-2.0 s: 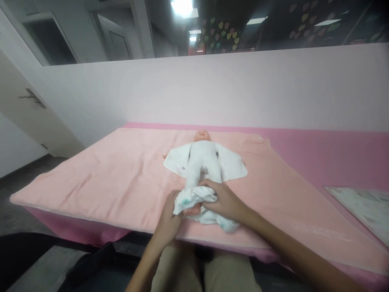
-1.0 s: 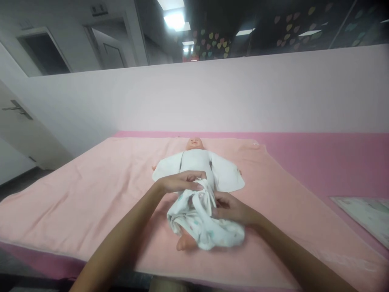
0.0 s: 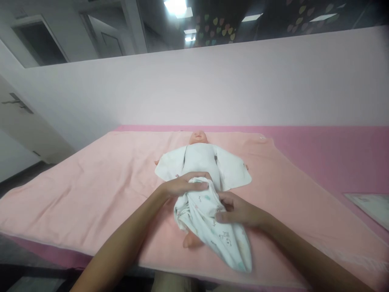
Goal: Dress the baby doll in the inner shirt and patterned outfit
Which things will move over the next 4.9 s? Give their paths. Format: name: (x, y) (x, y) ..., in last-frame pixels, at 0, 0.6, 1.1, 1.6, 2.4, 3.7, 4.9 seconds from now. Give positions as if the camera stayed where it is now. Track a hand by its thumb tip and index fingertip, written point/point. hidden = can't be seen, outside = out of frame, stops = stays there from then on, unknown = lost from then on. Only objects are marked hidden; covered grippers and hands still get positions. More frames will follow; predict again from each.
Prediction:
white patterned baby pants: (208, 219) (211, 222) (209, 220) (210, 220) (207, 224) (208, 211) (227, 236)
left hand: (212, 189)/(211, 189) (214, 192)/(210, 190) (208, 203)/(211, 197) (200, 210)/(209, 201) (204, 211)/(209, 204) (193, 226)/(205, 210) (220, 230)/(215, 215)
right hand: (216, 219)/(202, 206) (216, 214)/(203, 203) (219, 205)/(203, 203) (222, 200)/(208, 203) (222, 230)/(204, 217) (232, 215)/(223, 215) (235, 247)/(236, 234)

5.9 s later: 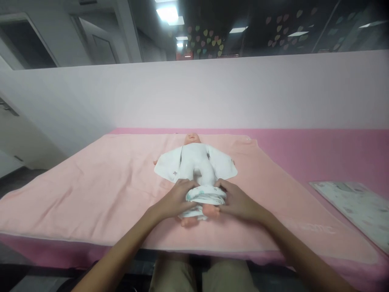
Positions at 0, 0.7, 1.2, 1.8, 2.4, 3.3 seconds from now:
white patterned baby pants: (204, 200) (202, 199) (199, 198) (201, 186) stops
left hand: (199, 205)/(200, 196) (185, 198)/(183, 197) (178, 175)/(176, 183) (180, 159)/(178, 166) (182, 154)/(182, 162) (183, 153)/(182, 160)
right hand: (214, 207)/(218, 198) (210, 175)/(213, 178) (212, 166)/(212, 180) (205, 155)/(210, 163) (205, 154)/(207, 160) (205, 151)/(209, 159)

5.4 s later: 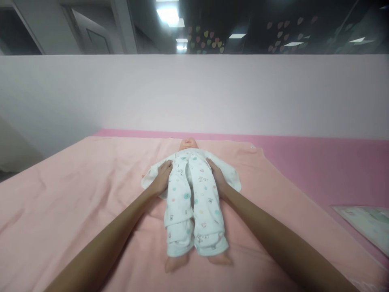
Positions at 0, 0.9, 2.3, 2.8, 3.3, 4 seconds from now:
left hand: (176, 166)/(175, 172) (184, 150)/(178, 157) (177, 168)/(177, 178) unknown

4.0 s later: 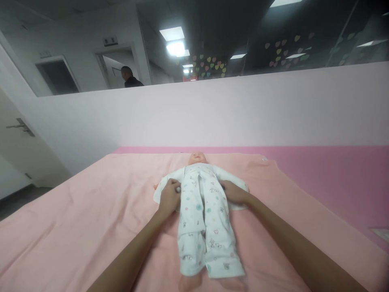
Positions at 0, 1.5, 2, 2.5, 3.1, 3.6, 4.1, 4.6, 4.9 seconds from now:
right hand: (219, 193)/(209, 187) (217, 188)/(213, 187) (218, 175)/(216, 177) (206, 164)/(207, 166) (219, 176)/(216, 177) (216, 182)/(212, 179) (216, 181)/(211, 177) (216, 176)/(212, 173) (216, 180)/(211, 171)

